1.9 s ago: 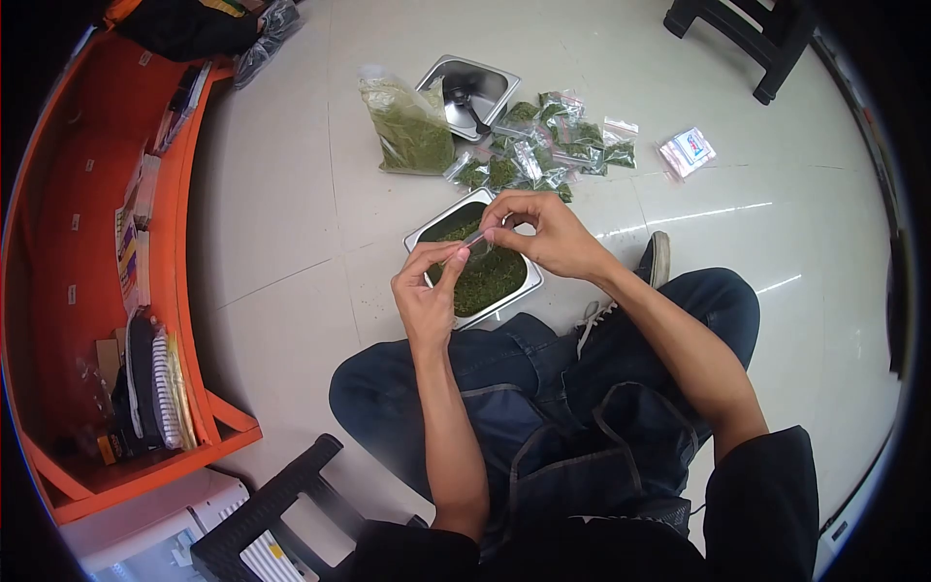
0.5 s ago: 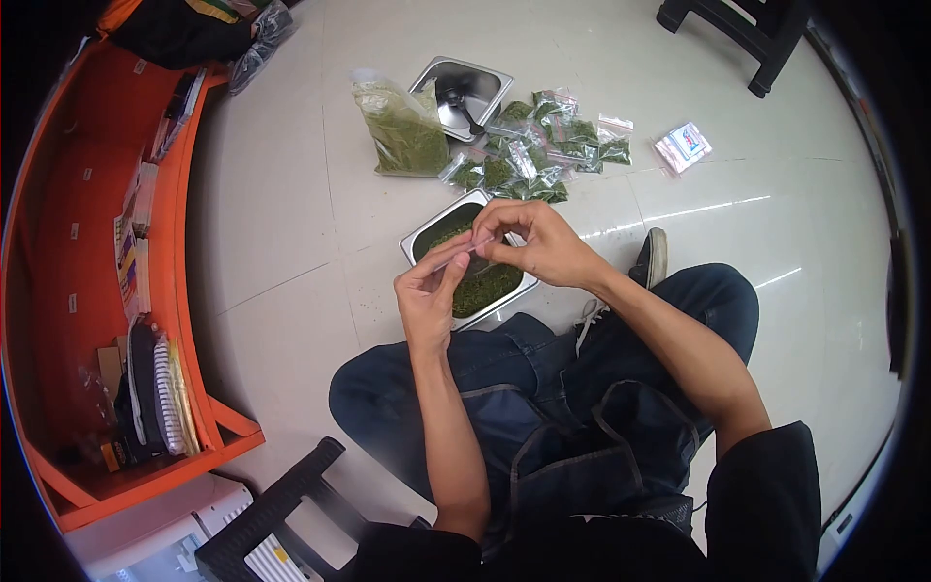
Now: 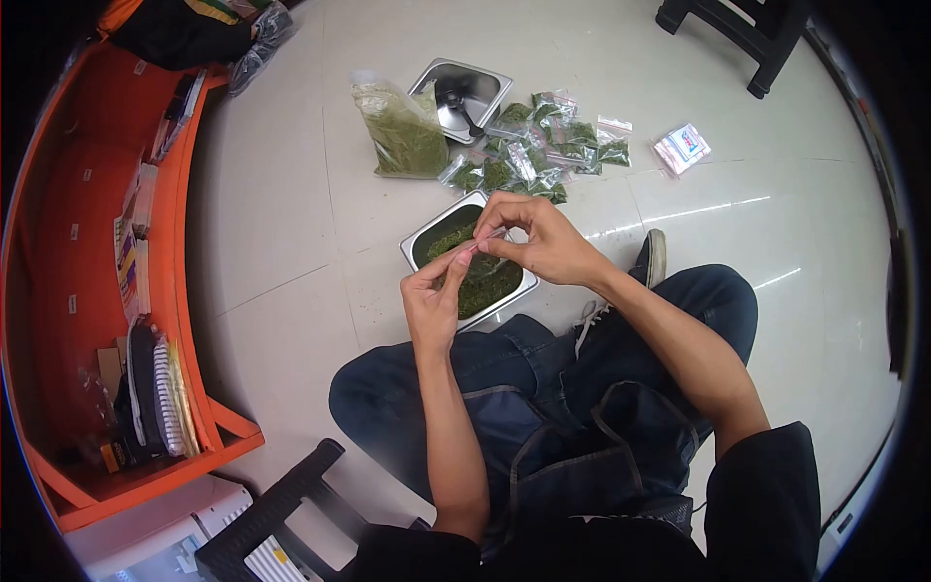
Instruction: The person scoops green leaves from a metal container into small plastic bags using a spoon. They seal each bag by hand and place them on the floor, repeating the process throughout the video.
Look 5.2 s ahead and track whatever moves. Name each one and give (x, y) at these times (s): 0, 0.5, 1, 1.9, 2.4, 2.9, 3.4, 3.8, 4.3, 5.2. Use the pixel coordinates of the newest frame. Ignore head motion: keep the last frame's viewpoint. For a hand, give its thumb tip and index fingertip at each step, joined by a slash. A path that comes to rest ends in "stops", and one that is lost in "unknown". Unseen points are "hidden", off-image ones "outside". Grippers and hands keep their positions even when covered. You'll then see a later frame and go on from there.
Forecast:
small zip bag of green leaves: (484, 259) (489, 262) (480, 249) (570, 124) hidden hidden hidden hidden hidden hidden
left hand: (466, 253)/(469, 241) (477, 258)/(478, 251) (468, 251)/(453, 229) (429, 242)/(422, 224) (415, 243)/(418, 227) (426, 240)/(429, 227) stops
right hand: (485, 249)/(483, 243) (493, 258)/(490, 250) (505, 232)/(498, 224) (585, 118)/(591, 99) (654, 148)/(651, 126) (672, 164)/(666, 153) (670, 155)/(669, 149) (672, 154)/(671, 150) (682, 163)/(682, 155) (666, 156)/(672, 145)

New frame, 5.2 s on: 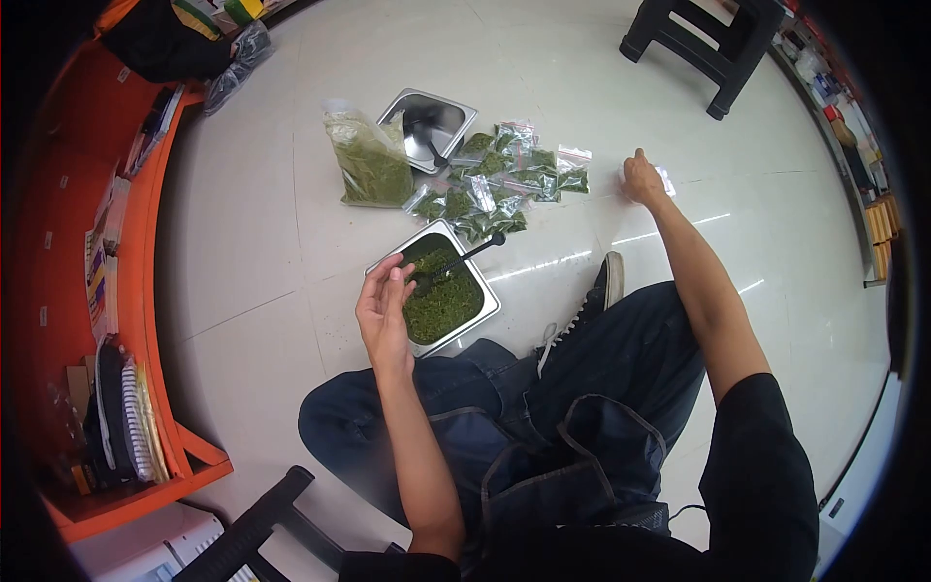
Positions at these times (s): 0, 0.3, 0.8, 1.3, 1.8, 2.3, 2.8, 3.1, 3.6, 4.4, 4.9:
small zip bag of green leaves: hidden (607, 186) (496, 180) (454, 275) (436, 265) (437, 266) (441, 273) (445, 278) (446, 276) (452, 282) (454, 278)
pack of empty zip bags: (653, 182) (632, 189) stops
left hand: (396, 268)/(398, 257) (396, 268)/(399, 257) (409, 265)/(424, 254) (435, 281)/(441, 269) (428, 272)/(436, 266) (439, 274)/(444, 270) (447, 276)/(449, 276) (453, 278)/(453, 279) stops
right hand: (624, 181)/(631, 170) (607, 176)/(610, 170) (525, 168)/(521, 173) (473, 246)/(466, 229) (466, 242)/(462, 218) (455, 287)/(446, 271) (459, 280)/(451, 273) (462, 279)/(451, 273) (465, 271)/(456, 269) (466, 291)/(454, 277) (459, 284)/(459, 277)

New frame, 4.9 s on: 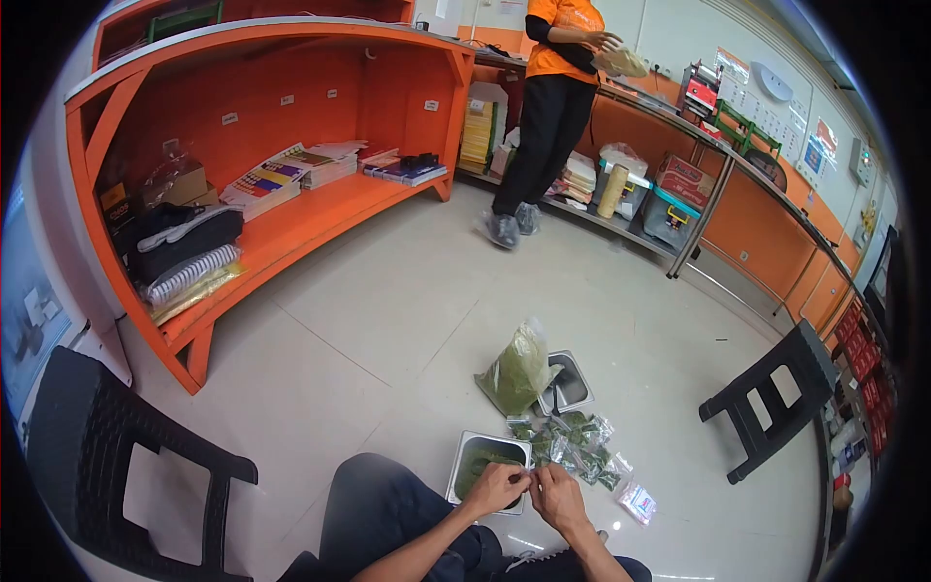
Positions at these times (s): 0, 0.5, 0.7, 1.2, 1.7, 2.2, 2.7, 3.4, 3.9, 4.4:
left hand: (527, 478)/(525, 477) (526, 475)/(520, 487) (527, 478)/(519, 486) (531, 482)/(535, 457) (534, 487)/(532, 467) (530, 488)/(531, 471) (533, 488)/(526, 462) (539, 487)/(537, 446) (526, 492)/(541, 474) (521, 482)/(520, 471)
right hand: (533, 480)/(537, 477) (537, 478)/(538, 470) (533, 482)/(531, 473) (542, 477)/(545, 464) (535, 485)/(535, 479) (528, 496)/(527, 490) (565, 475)/(560, 468) (562, 476)/(557, 470) (531, 494)/(528, 484) (536, 484)/(533, 480)

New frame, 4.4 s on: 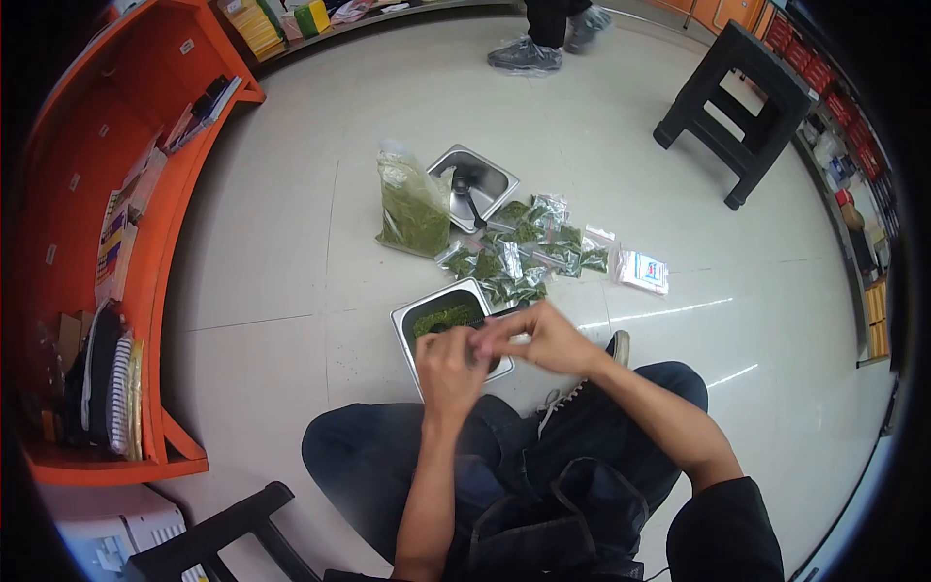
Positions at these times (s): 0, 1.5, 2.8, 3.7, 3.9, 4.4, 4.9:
small zip bag of green leaves: (479, 346) (403, 340) (401, 341) (403, 341) (403, 341) (406, 341) (426, 335)
black long-handled spoon: (489, 316) (491, 308) (506, 306) (508, 304) (507, 303) (505, 297) (497, 291)
left hand: (479, 347)/(467, 337) (420, 320)/(417, 326) (416, 318)/(416, 328) (418, 319)/(416, 330) (418, 319)/(416, 330) (424, 324)/(415, 333) (443, 337)/(423, 328)
right hand: (491, 349)/(486, 343) (506, 321)/(513, 319) (521, 311)/(509, 309) (524, 308)/(513, 308) (523, 306)/(511, 307) (523, 299)/(511, 297) (523, 287)/(510, 288)

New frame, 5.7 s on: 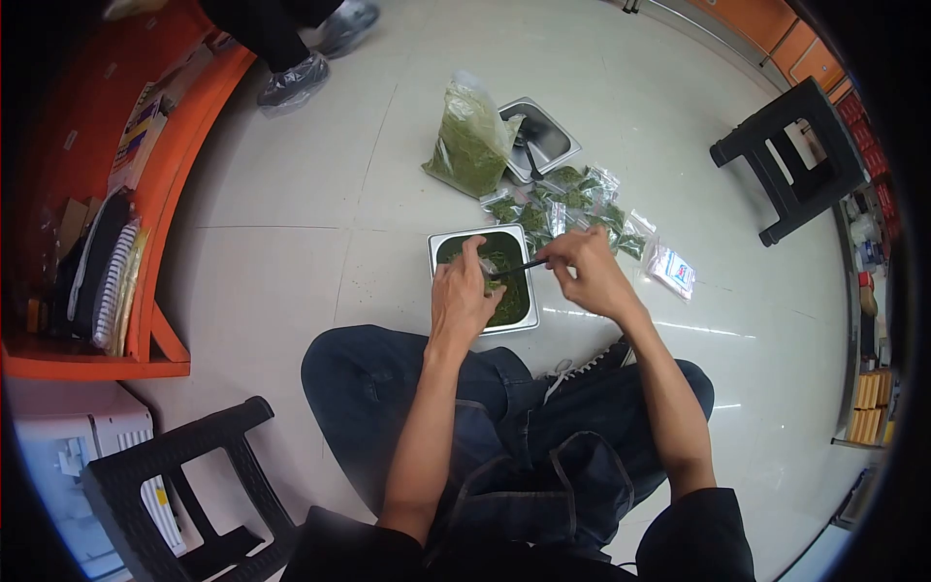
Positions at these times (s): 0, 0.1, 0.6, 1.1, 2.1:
small zip bag of green leaves: (484, 276) (484, 278) (475, 274) (465, 269) (464, 274)
black long-handled spoon: (521, 268) (516, 269) (521, 264) (518, 249) (521, 259)
left hand: (499, 287)/(480, 242) (506, 286)/(480, 240) (510, 272)/(472, 237) (506, 265)/(463, 234) (466, 245)/(446, 230)
right hand: (560, 269)/(544, 259) (552, 274)/(536, 260) (559, 272)/(544, 257) (579, 249)/(561, 238) (557, 255)/(546, 248)

